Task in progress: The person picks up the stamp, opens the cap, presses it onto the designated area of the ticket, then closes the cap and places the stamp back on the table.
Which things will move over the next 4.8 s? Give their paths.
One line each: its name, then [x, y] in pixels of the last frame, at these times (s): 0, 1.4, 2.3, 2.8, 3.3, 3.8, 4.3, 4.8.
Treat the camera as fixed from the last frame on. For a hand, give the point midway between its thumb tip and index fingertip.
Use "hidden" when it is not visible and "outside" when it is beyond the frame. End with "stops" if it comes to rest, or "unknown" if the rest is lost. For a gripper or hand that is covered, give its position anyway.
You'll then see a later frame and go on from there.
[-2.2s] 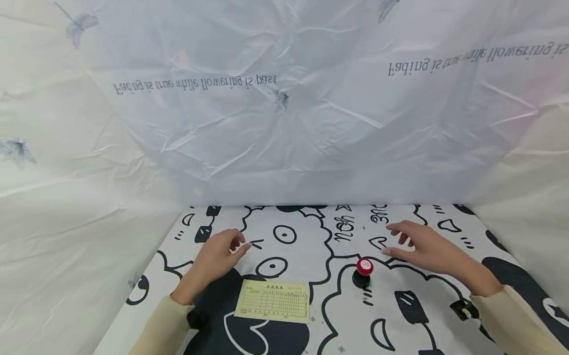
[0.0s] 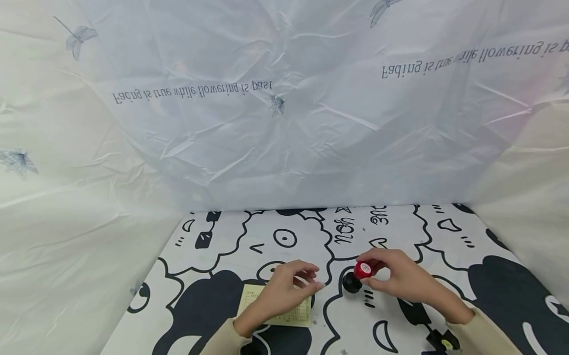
red-handled stamp: [359, 275] [353, 269] [358, 274] [356, 275] [375, 251] [386, 235] [385, 226] [381, 226]
black round stamp cap: [350, 285] [334, 267] [338, 273] [336, 273] [343, 287] [355, 300] [365, 307] [367, 309]
left hand: [324, 281] [342, 270] [344, 276] [342, 277] [352, 292] [366, 307] [377, 317] [381, 317]
right hand: [363, 275] [365, 274] [369, 277] [368, 277] [390, 254] [401, 237] [400, 229] [395, 228]

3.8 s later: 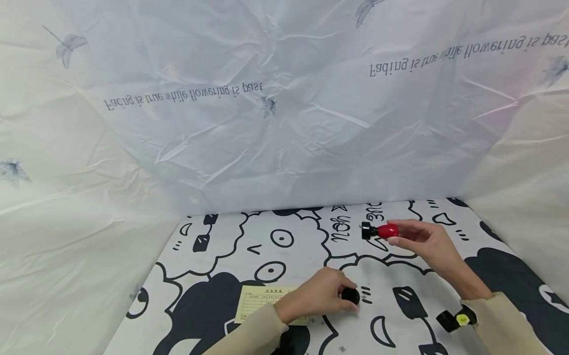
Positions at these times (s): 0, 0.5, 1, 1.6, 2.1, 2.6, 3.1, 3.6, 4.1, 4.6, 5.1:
red-handled stamp: [380, 231] [379, 222] [375, 222] [367, 230] [354, 244] [330, 266] [308, 282] [296, 294] [295, 303] stops
black round stamp cap: [351, 296] [361, 303] stops
left hand: [363, 303] [373, 313] [378, 313] [341, 317] [286, 317] [255, 343] [236, 346] stops
right hand: [395, 232] [394, 224] [388, 223] [379, 228] [365, 238] [333, 263] [308, 280] [294, 293] [292, 306] [291, 309] [290, 311]

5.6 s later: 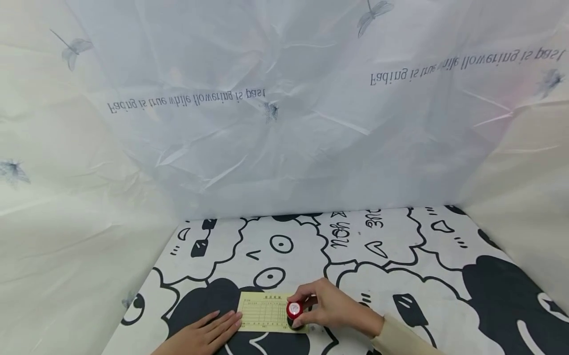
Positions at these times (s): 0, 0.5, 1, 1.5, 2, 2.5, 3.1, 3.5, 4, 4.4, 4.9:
red-handled stamp: [294, 313] [294, 311] [301, 295] [315, 277] [322, 275] stops
yellow ticket: [271, 312] [271, 312] [271, 312] [272, 310] [272, 311] [271, 311] [270, 312] [266, 312] [265, 292] [271, 270] [275, 258]
left hand: [235, 350] [235, 352] [237, 316] [241, 314] [239, 315] [240, 314] [238, 310] [234, 307] [234, 287] [240, 269] [247, 258]
right hand: [292, 315] [293, 319] [300, 296] [314, 278] [322, 274] stops

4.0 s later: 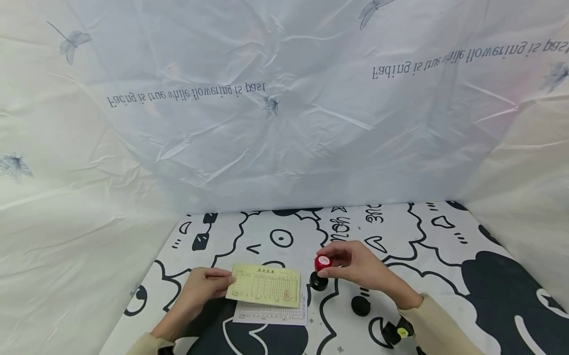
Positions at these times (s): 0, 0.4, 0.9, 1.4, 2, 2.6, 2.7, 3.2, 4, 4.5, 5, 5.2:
red-handled stamp: [321, 270] [322, 271] [321, 271] [320, 272] [318, 273] [312, 279] [312, 279] [311, 282] [302, 288] [293, 300] [293, 303] [292, 304]
yellow ticket: [264, 285] [270, 263] [275, 252] stops
left hand: [234, 281] [240, 263] [247, 252] [250, 250] [247, 253] [251, 271] [250, 276] [246, 312] [237, 347] [237, 347] unknown
right hand: [321, 268] [321, 268] [320, 269] [318, 269] [317, 271] [309, 276] [309, 277] [309, 280] [298, 287] [291, 303] [289, 308] [288, 310]

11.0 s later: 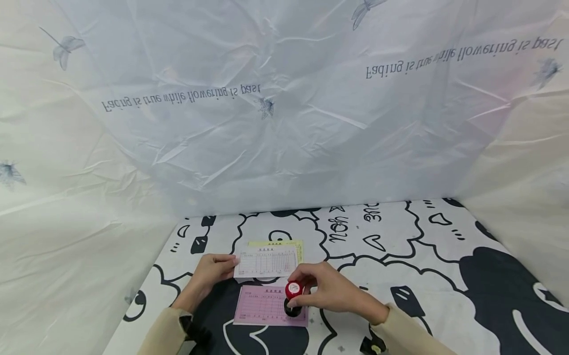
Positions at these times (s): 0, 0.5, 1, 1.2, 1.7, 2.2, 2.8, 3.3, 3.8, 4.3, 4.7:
white ticket: [266, 261] [268, 249] [272, 250] stops
left hand: [237, 263] [242, 250] [246, 249] [246, 249] [247, 253] [246, 256] [255, 310] [244, 340] unknown
right hand: [290, 299] [290, 300] [291, 298] [290, 299] [290, 299] [291, 297] [295, 294] [294, 304] [292, 308] [290, 313] [290, 313]

